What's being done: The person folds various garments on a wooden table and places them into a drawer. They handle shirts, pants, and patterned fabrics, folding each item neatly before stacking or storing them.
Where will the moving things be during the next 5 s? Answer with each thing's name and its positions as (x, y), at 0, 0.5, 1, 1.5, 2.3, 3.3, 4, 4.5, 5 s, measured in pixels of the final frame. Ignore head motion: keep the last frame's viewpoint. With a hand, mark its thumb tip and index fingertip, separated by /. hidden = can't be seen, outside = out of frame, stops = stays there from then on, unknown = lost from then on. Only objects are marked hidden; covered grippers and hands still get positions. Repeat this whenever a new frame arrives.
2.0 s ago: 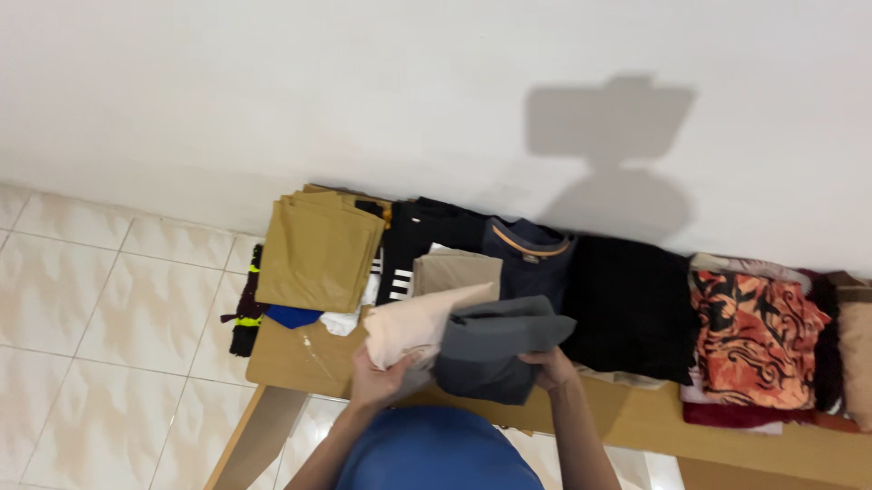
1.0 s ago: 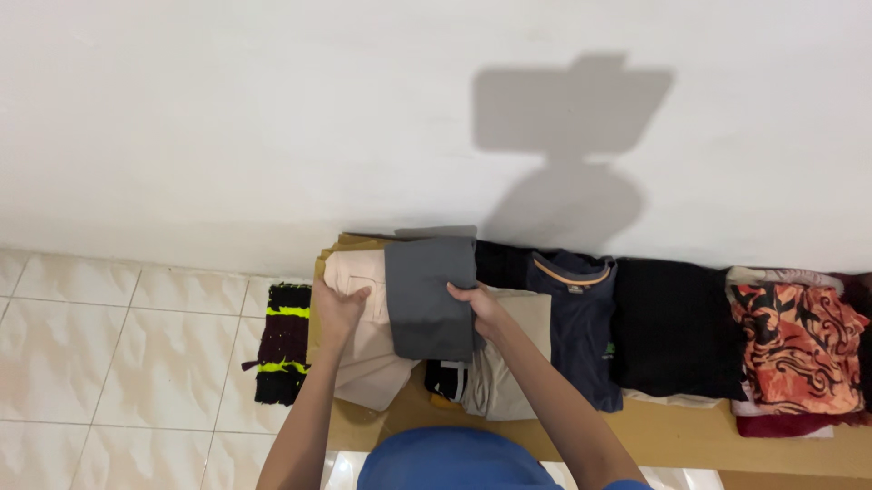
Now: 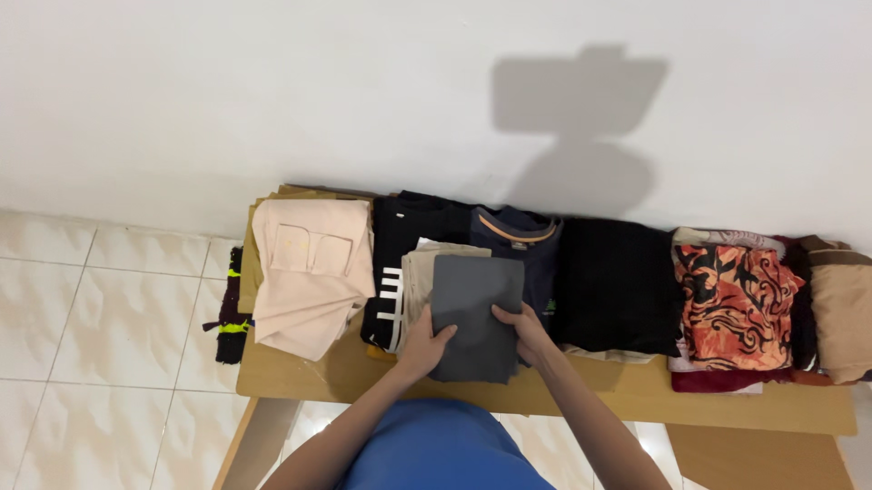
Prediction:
folded dark gray garment: (476, 317) (456, 309) (453, 309) (461, 324) (449, 312) (450, 307) (435, 306) (436, 308) (450, 352)
folded beige and white clothes: (422, 279) (422, 279) (422, 279) (422, 279) (422, 279) (470, 237) (519, 269) (526, 272) (474, 473)
left hand: (453, 326)/(443, 303) (431, 317)/(410, 296) (438, 285)/(406, 271) (428, 311)/(427, 293) (437, 297)/(403, 281) (444, 291)/(407, 276) (424, 285)/(409, 283) (374, 271)/(401, 279) (379, 317)/(429, 300)
right hand: (494, 307)/(490, 300) (476, 302)/(480, 282) (472, 297)/(494, 275) (471, 298)/(460, 263) (473, 300)/(486, 293) (469, 299)/(483, 295) (456, 299)/(459, 290) (458, 307)/(459, 286) (484, 346)/(470, 315)

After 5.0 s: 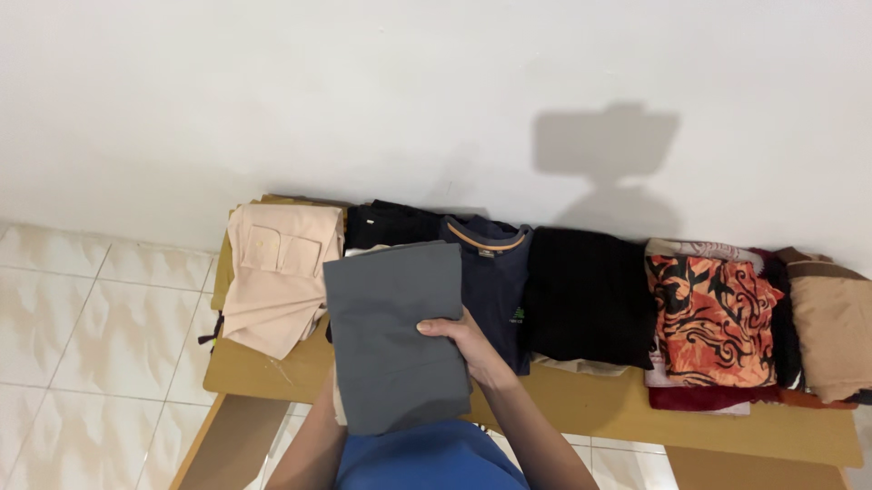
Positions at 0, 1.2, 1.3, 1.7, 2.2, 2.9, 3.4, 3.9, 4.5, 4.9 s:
folded dark gray garment: (398, 336) (300, 482) outside outside outside (325, 472) (342, 412) (346, 393) (388, 310) (394, 299)
folded beige and white clothes: (341, 402) outside outside hidden hidden hidden hidden hidden hidden hidden
left hand: (335, 299)/(388, 289) (262, 448)/(280, 423) (249, 471)/(268, 443) outside outside (307, 466)/(306, 458) (328, 407)/(327, 400) (334, 401)/(331, 389) (364, 281)/(362, 270) (386, 267)/(383, 253)
right hand: (422, 325)/(419, 301) (318, 471)/(338, 440) outside/(325, 462) outside outside (340, 477)/(354, 456) (352, 414)/(368, 394) (358, 402)/(373, 383) (407, 289)/(417, 278) (411, 276)/(419, 268)

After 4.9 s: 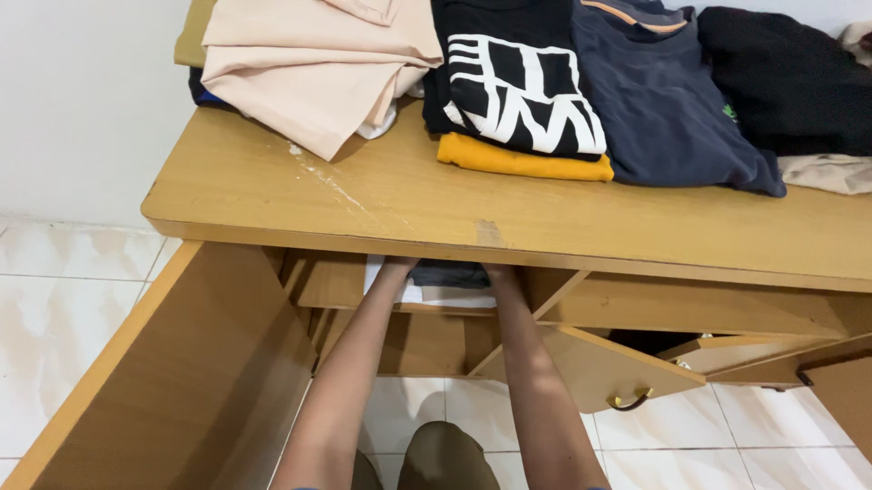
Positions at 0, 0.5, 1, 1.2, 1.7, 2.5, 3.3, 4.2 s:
pale peach trousers: (322, 63) (322, 63) (322, 63) (322, 63) (322, 63) (322, 63) (322, 63) (338, 90)
left hand: (433, 223)/(426, 205) (443, 240)/(436, 229) (443, 249)/(433, 239) (441, 253)/(436, 246) (429, 264)/(427, 257) outside/(385, 415) unknown
right hand: (474, 227)/(483, 217) (449, 235)/(463, 215) (447, 239)/(460, 219) (447, 238)/(459, 217) (446, 246)/(458, 222) outside/(461, 430) unknown

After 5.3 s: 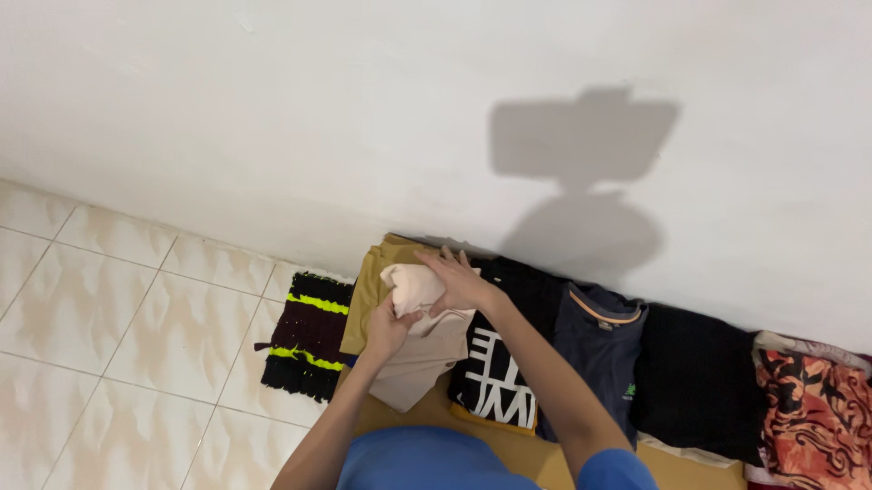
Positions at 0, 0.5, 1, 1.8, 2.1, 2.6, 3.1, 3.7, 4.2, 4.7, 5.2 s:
pale peach trousers: (420, 327) (453, 324) (504, 295) (473, 316) (464, 310) (452, 318) (516, 399) (515, 354) (494, 332) (493, 332) (500, 336)
left hand: (420, 313)/(411, 292) (441, 328)/(429, 303) (429, 277)/(419, 272) (415, 292)/(460, 294) (413, 300)/(445, 295) (393, 284)/(422, 274) (434, 374)/(410, 314) (475, 380)/(479, 373) (464, 353)/(464, 347) (471, 360)/(470, 356) (476, 361)/(477, 356)
right hand: (432, 319)/(418, 252) (467, 327)/(454, 298) (529, 313)/(526, 276) (481, 360)/(468, 340) (457, 401)/(459, 359) (447, 426)/(461, 392) (554, 401)/(529, 369) (527, 302)/(519, 287) (504, 262)/(509, 251) (561, 375)/(535, 395) (586, 355)/(529, 349)

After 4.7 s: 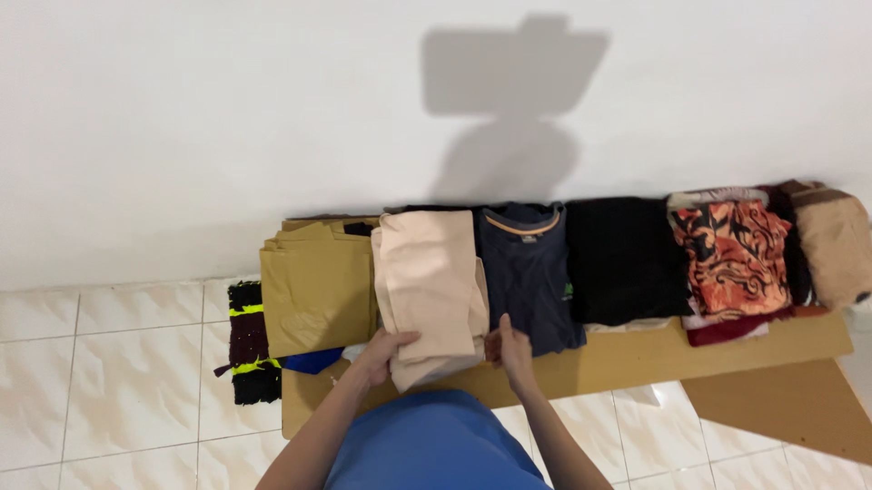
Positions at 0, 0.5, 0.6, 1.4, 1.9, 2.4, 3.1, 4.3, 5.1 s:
pale peach trousers: (431, 297) (440, 311) (436, 310) (433, 305) (432, 322) (404, 420) outside outside (376, 424)
left hand: (415, 333)/(417, 327) (420, 332)/(423, 325) (422, 335)/(423, 326) (414, 303)/(384, 286) (406, 312)/(383, 297) (386, 380)/(358, 361) outside outside (356, 382)/(345, 373)
right hand: (505, 316)/(488, 341) (520, 292)/(469, 302) (490, 294)/(470, 294) (449, 296)/(464, 280) (454, 309)/(458, 293) (437, 380)/(446, 356) outside outside (406, 372)/(407, 356)

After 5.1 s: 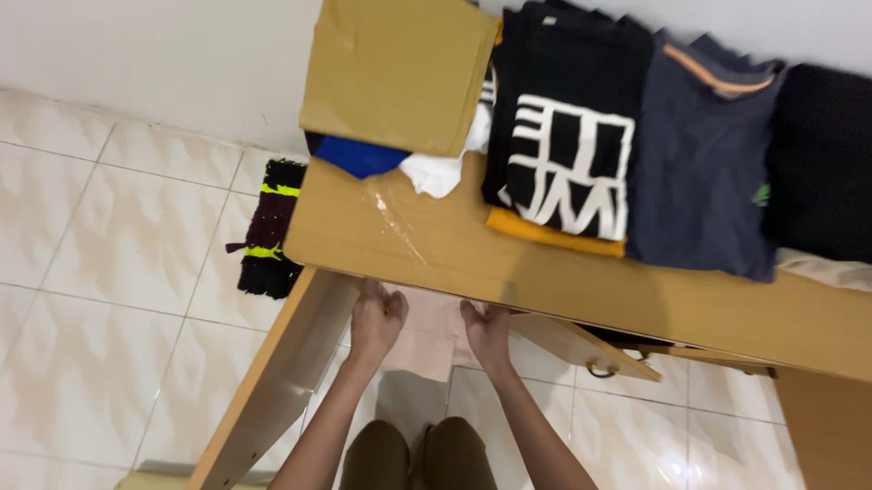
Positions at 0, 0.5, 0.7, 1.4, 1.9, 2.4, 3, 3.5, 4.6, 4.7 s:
pale peach trousers: (426, 331) (419, 271) (416, 259) (407, 250) (407, 250) (384, 263) (381, 336) (381, 336) hidden hidden
left hand: (396, 295)/(383, 281) (396, 218)/(393, 206) (404, 195)/(399, 182) (411, 191)/(401, 181) (410, 210)/(405, 205) (410, 244)/(405, 233) (423, 366)/(401, 331) outside/(450, 430) (556, 328)/(499, 237) (564, 287)/(512, 196)
right hand: (466, 304)/(472, 283) (474, 217)/(480, 202) (469, 188)/(475, 174) (427, 194)/(435, 176) (421, 192)/(430, 173) (415, 249)/(417, 237) (439, 379)/(444, 338) outside/(583, 472) (556, 274)/(567, 207) (540, 272)/(553, 201)

